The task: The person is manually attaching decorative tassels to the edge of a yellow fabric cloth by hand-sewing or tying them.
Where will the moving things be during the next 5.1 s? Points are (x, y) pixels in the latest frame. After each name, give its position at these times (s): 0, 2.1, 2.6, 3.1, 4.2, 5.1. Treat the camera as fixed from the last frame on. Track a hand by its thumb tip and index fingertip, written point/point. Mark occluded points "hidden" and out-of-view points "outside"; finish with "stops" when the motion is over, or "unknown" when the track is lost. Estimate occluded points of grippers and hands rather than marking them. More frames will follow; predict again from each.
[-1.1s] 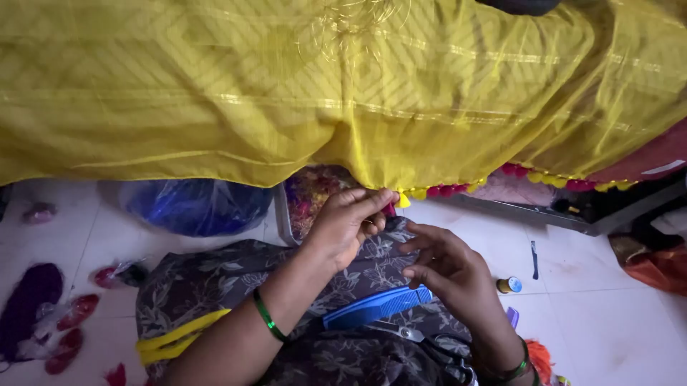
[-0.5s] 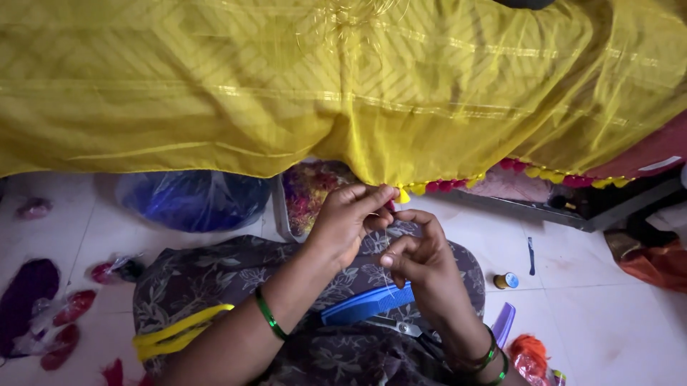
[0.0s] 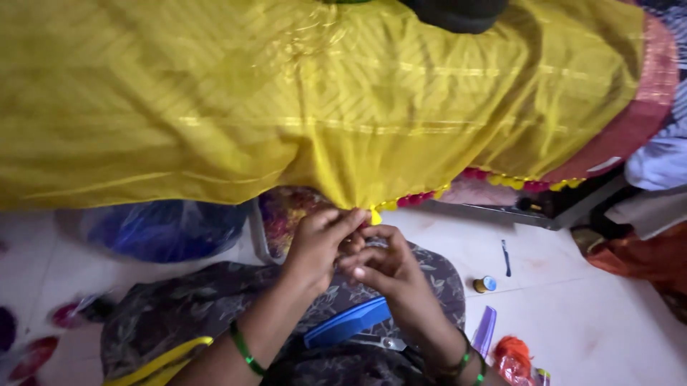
yellow fabric with red border: (317, 109) (319, 117) (322, 121) (323, 125) stops
pink thread bundle: (363, 225) (342, 228) (342, 231) (341, 234) hidden hidden
left hand: (357, 214)/(364, 221) (340, 219)/(342, 222) (339, 234)/(342, 232) (337, 234)/(339, 233) (341, 229)/(343, 226) (332, 231)/(325, 226)

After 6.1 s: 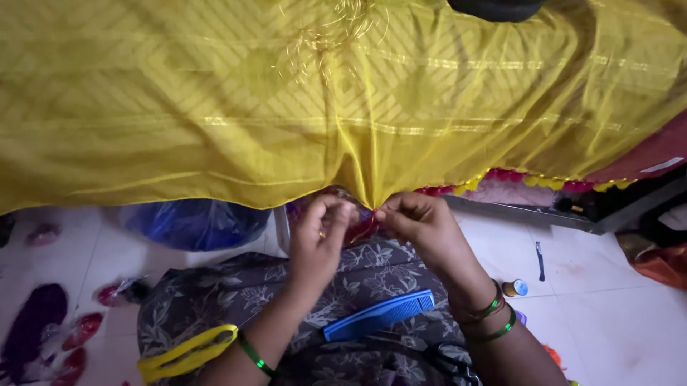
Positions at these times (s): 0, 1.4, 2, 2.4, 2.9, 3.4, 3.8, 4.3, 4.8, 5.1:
pink thread bundle: (363, 225) hidden hidden (377, 225) (376, 218) (367, 227) stops
short gold thread: (365, 236) hidden hidden hidden (379, 219) (376, 207) (366, 213) (367, 211) hidden hidden
left hand: (354, 210)/(355, 213) (378, 239)/(374, 233) (362, 230)/(356, 223) (369, 239)/(370, 235) (383, 245)/(381, 232) (358, 216)/(367, 196) (351, 215)/(349, 211) (351, 211)/(346, 212) (378, 222)/(378, 212) (379, 222)/(374, 214)
right hand: (380, 215)/(380, 223) (409, 236)/(388, 218) (382, 236)/(373, 214) (390, 228)/(390, 219) (386, 230)/(383, 228) (388, 218)/(392, 213) (384, 220)/(385, 213) (403, 230)/(381, 215) (396, 237)/(391, 226) (398, 221)/(395, 212)

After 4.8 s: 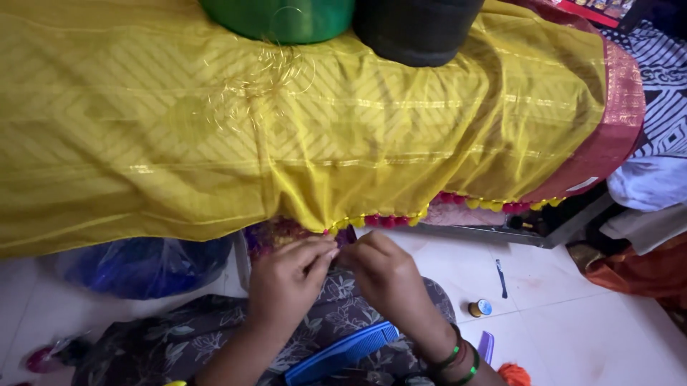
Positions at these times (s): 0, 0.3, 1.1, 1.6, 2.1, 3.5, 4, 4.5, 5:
black-handled scissors: hidden hidden hidden hidden hidden hidden (385, 301) (418, 285) (387, 259)
pink thread bundle: (316, 257) (316, 257) hidden hidden (324, 267) (316, 248) (308, 247) (308, 237) (308, 229)
small pink tassel: hidden hidden hidden hidden hidden (313, 249) (302, 249) (301, 237) (300, 229)
left hand: (330, 251)/(330, 241) (332, 251)/(326, 244) (328, 255)/(321, 251) (340, 251)/(335, 250) (314, 239)/(311, 242) (312, 246)/(307, 247) (300, 241)/(296, 245) (319, 214)/(318, 207) (312, 231)/(316, 229)
right hand: (350, 263)/(344, 253) (348, 248)/(343, 240) (340, 255)/(337, 242) (355, 252)/(354, 248) (359, 250)/(361, 251) outside/(444, 385) (423, 337)/(419, 333) (436, 322)/(446, 296) (413, 299)/(418, 259)

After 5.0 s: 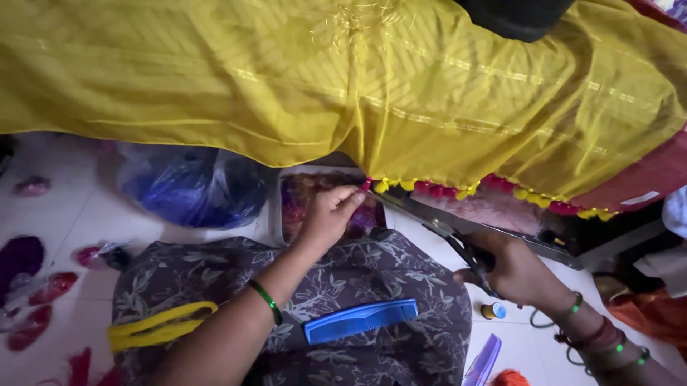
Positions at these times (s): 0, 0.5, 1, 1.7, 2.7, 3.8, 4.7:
black-handled scissors: (445, 233) (427, 214) (452, 270) hidden (408, 331) (408, 331) hidden
pink thread bundle: (362, 192) (360, 194) (346, 206) (383, 264) (400, 211) (378, 227) (365, 227)
small pink tassel: (367, 184) (364, 185) (394, 226) stops
left hand: (363, 195)/(366, 195) (360, 198)/(367, 202) (347, 200)/(352, 202) (399, 216)/(406, 223) (369, 251)/(364, 233) (374, 191)/(368, 162) (362, 190)/(357, 184)
right hand: (453, 280)/(465, 245) (434, 260)/(455, 232) (455, 306)/(465, 285) (373, 293)/(372, 280) (416, 227)/(413, 217) (380, 244)/(387, 237) (377, 215)/(372, 214)

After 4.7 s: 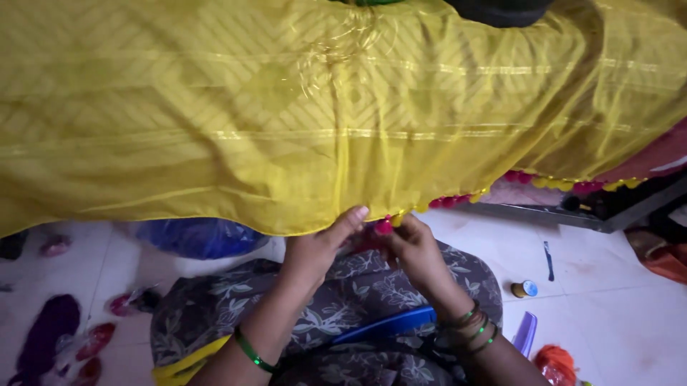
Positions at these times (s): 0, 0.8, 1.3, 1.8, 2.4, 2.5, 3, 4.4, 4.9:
left hand: (360, 211)/(354, 204) (374, 235)/(375, 221) (374, 237)/(375, 214) (373, 236)/(375, 215) (370, 238)/(365, 206) (369, 239)/(366, 209) (370, 237)/(371, 213) (382, 208)/(385, 196) (382, 218)/(385, 207)
right hand: (382, 229)/(376, 228) (393, 241)/(386, 237) (392, 241)/(386, 235) (393, 239)/(387, 235) (391, 242)/(389, 236) (389, 242)/(386, 236) (390, 240)/(384, 238) outside outside

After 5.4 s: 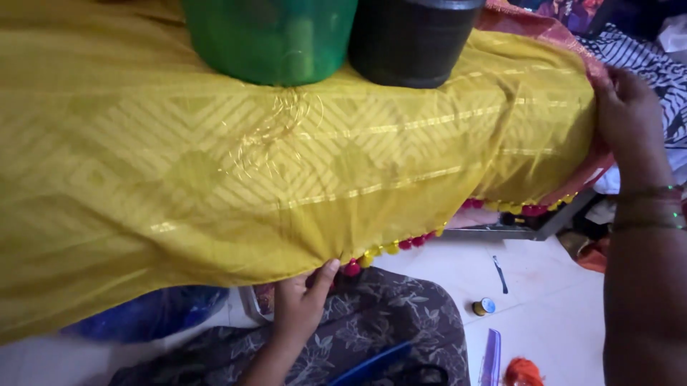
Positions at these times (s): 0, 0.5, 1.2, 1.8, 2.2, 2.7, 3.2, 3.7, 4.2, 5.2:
yellow fabric with red border: (301, 180) (297, 177) (299, 180) (296, 180) (301, 182) (291, 186) (303, 188) (297, 185) (286, 184) (299, 189)
pink thread bundle: hidden hidden hidden (332, 290) (345, 292) (340, 288) (382, 220) (420, 277) (342, 313) (339, 290)
thin metal hook needle: hidden hidden hidden hidden (380, 248) (375, 243) (477, 160) (542, 273) hidden hidden
left hand: (336, 264)/(336, 254) (332, 267)/(332, 261) (342, 276)/(346, 267) (329, 265)/(342, 268) (339, 272)/(352, 276) (335, 264)/(351, 264) (323, 261)/(338, 262) (331, 289)/(334, 274) (332, 275)/(345, 282) (337, 268)/(336, 263)
right hand: (606, 77)/(610, 65) (514, 45)/(518, 38) (352, 279)/(353, 269) (353, 275)/(351, 270) (374, 246)/(380, 247) (371, 240)/(374, 241) (483, 149)/(493, 148) (617, 232)/(593, 234) (368, 361)/(363, 355) (341, 290)/(327, 299)

